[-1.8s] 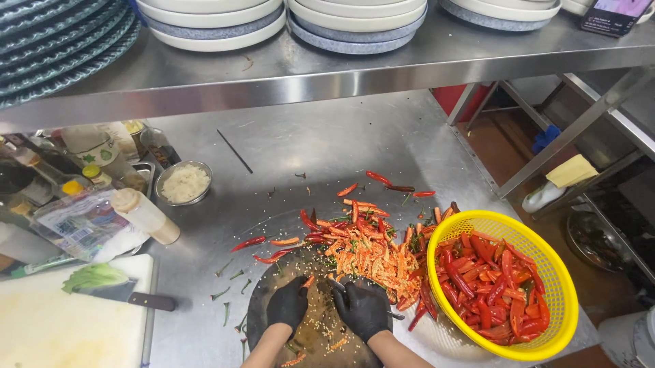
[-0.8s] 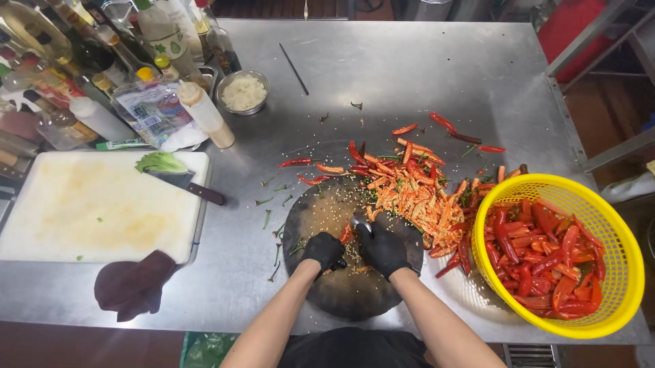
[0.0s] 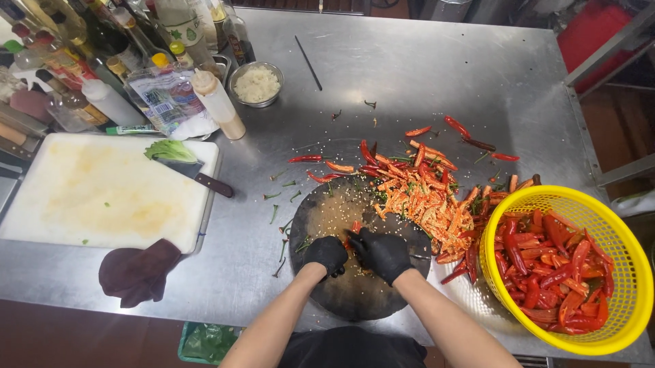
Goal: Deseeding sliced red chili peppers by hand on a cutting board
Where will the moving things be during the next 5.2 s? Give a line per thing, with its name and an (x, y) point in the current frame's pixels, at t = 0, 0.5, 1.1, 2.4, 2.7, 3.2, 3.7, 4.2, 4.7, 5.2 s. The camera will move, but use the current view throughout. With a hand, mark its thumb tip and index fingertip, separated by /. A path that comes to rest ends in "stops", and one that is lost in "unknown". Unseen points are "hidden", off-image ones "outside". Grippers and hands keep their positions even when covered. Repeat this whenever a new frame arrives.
metal spoon: (383, 246) (400, 250) (406, 247) (408, 246) (409, 245) (398, 275) (380, 253) (410, 246) (413, 249) (410, 240)
split red chili piece: (354, 231) (365, 200) hidden hidden hidden hidden hidden hidden hidden hidden
orange-red chili half: (341, 167) (341, 167) (341, 170) (357, 309) (360, 290) (344, 232) (345, 245) (351, 216) hidden hidden
left hand: (346, 253)/(341, 256) (362, 220)/(359, 223) (333, 169)/(337, 161) (367, 297)/(356, 278) (369, 276)/(356, 268) (337, 242)/(328, 243) (343, 247)/(339, 248) (344, 228)/(340, 233) (372, 176)/(375, 175) (343, 172)/(332, 181)
right hand: (354, 244)/(363, 235) (370, 226)/(384, 236) (375, 223)/(386, 229) (379, 224)/(393, 233) (380, 228)/(393, 235) (369, 262)/(380, 265) (359, 247)/(360, 236) (381, 226)/(394, 231) stops

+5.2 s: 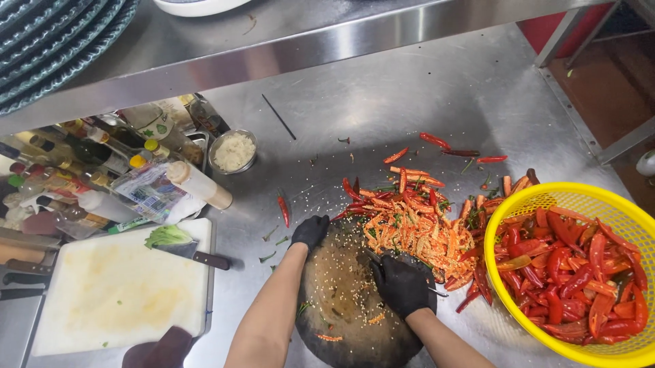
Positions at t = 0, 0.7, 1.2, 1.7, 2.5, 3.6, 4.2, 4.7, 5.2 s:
metal spoon: (403, 276) (403, 277) (396, 279) (378, 290) hidden (397, 268) (373, 283) (386, 278) (399, 273)
red chili half: hidden (348, 274) (346, 271) (353, 267) (450, 238) hidden hidden hidden hidden
slender red chili half: (295, 248) (295, 248) (295, 248) (295, 248) (295, 248) (306, 207) (359, 262) (349, 275) (381, 240)
left hand: (328, 216)/(322, 224) (342, 268)/(341, 255) (341, 277)/(333, 279) (350, 285)/(350, 292) (439, 274)/(434, 260) (307, 219)/(307, 227) (345, 288)/(342, 287) (343, 288)/(347, 287) (374, 252)/(377, 245)
right hand: (374, 263)/(383, 267) (373, 267)/(386, 268) (368, 267)/(383, 269) (353, 284)/(364, 283) (377, 266)/(388, 255) (364, 255)/(376, 261) (344, 277)/(360, 279) (354, 270)/(364, 263) (381, 252)/(388, 259)

